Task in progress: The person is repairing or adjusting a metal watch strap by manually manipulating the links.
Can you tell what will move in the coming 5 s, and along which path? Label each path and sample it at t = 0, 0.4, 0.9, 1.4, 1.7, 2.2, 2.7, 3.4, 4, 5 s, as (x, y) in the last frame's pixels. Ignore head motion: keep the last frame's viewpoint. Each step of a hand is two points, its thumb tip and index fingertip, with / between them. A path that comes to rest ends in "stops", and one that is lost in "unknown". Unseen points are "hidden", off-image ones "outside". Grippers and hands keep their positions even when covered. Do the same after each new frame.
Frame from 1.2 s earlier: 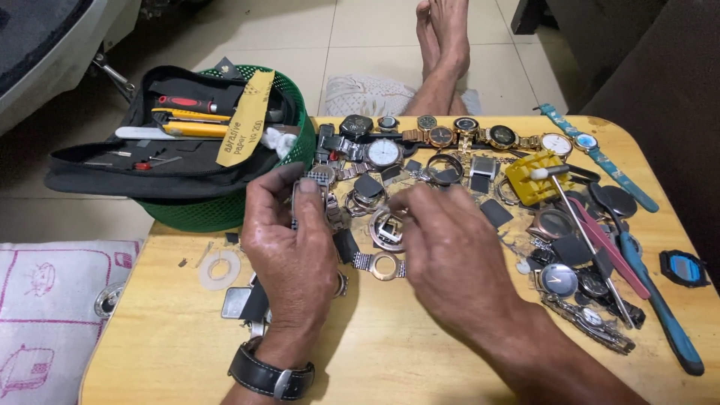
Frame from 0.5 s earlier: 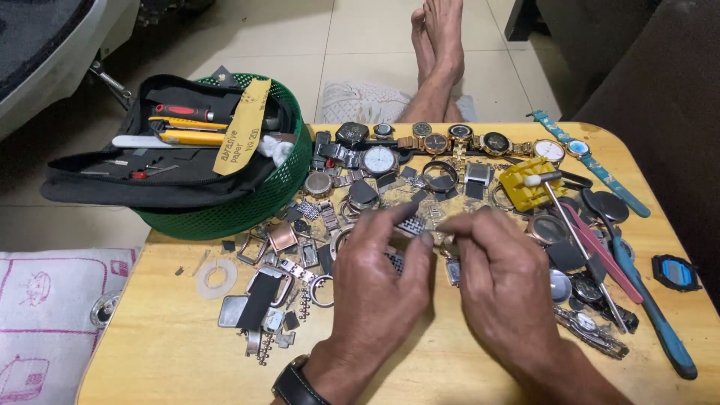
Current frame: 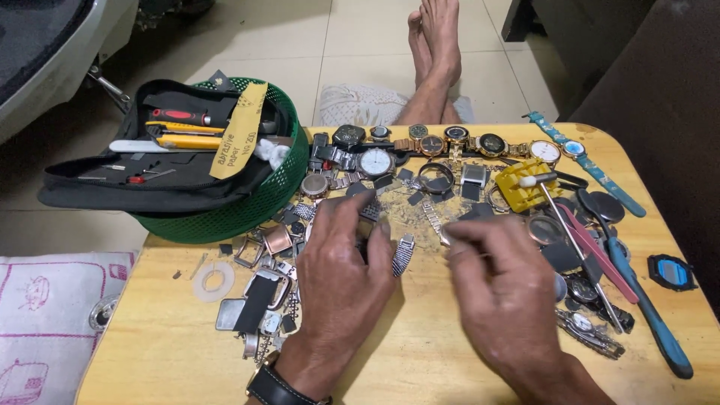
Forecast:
silver metal link watch strap: (385, 231) (384, 235) (389, 237) (396, 233) (390, 231) (388, 226) (391, 225) (405, 223) (418, 230) (412, 229)
left hand: (378, 229)/(369, 196) (380, 251)/(377, 212) (403, 238)/(403, 216) (409, 240)/(408, 218) (404, 233)/(403, 215) (400, 229)/(400, 210) (395, 226)/(397, 208) (398, 238)/(402, 201) (415, 231)/(404, 204) (404, 223)/(402, 211)
right hand: (459, 252)/(449, 234) (442, 256)/(450, 222) (417, 224)/(434, 181) (410, 192)/(439, 152) (423, 202)/(437, 163) (412, 209)/(416, 162) (415, 212)/(428, 166) (451, 235)/(449, 206) (438, 239)/(426, 228) (441, 235)/(434, 234)

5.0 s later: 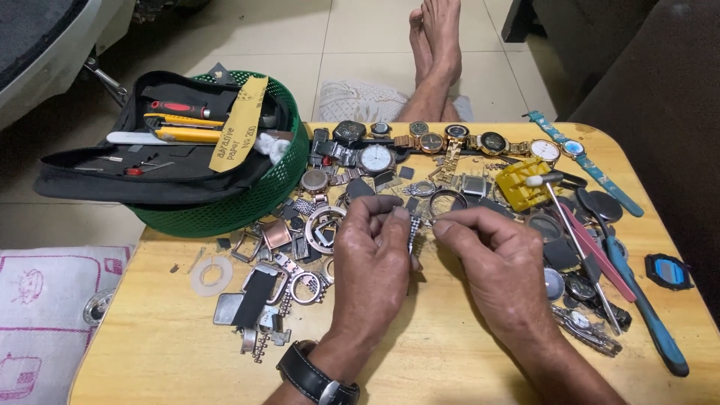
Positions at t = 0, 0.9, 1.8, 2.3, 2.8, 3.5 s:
silver metal link watch strap: (413, 225) (410, 222) (399, 233) (400, 233) (401, 233) (414, 225)
left hand: (405, 219)/(403, 206) (401, 218)/(386, 194) (397, 206)/(397, 205) (399, 207)/(400, 203) (399, 206)/(398, 203) (409, 215)/(391, 197)

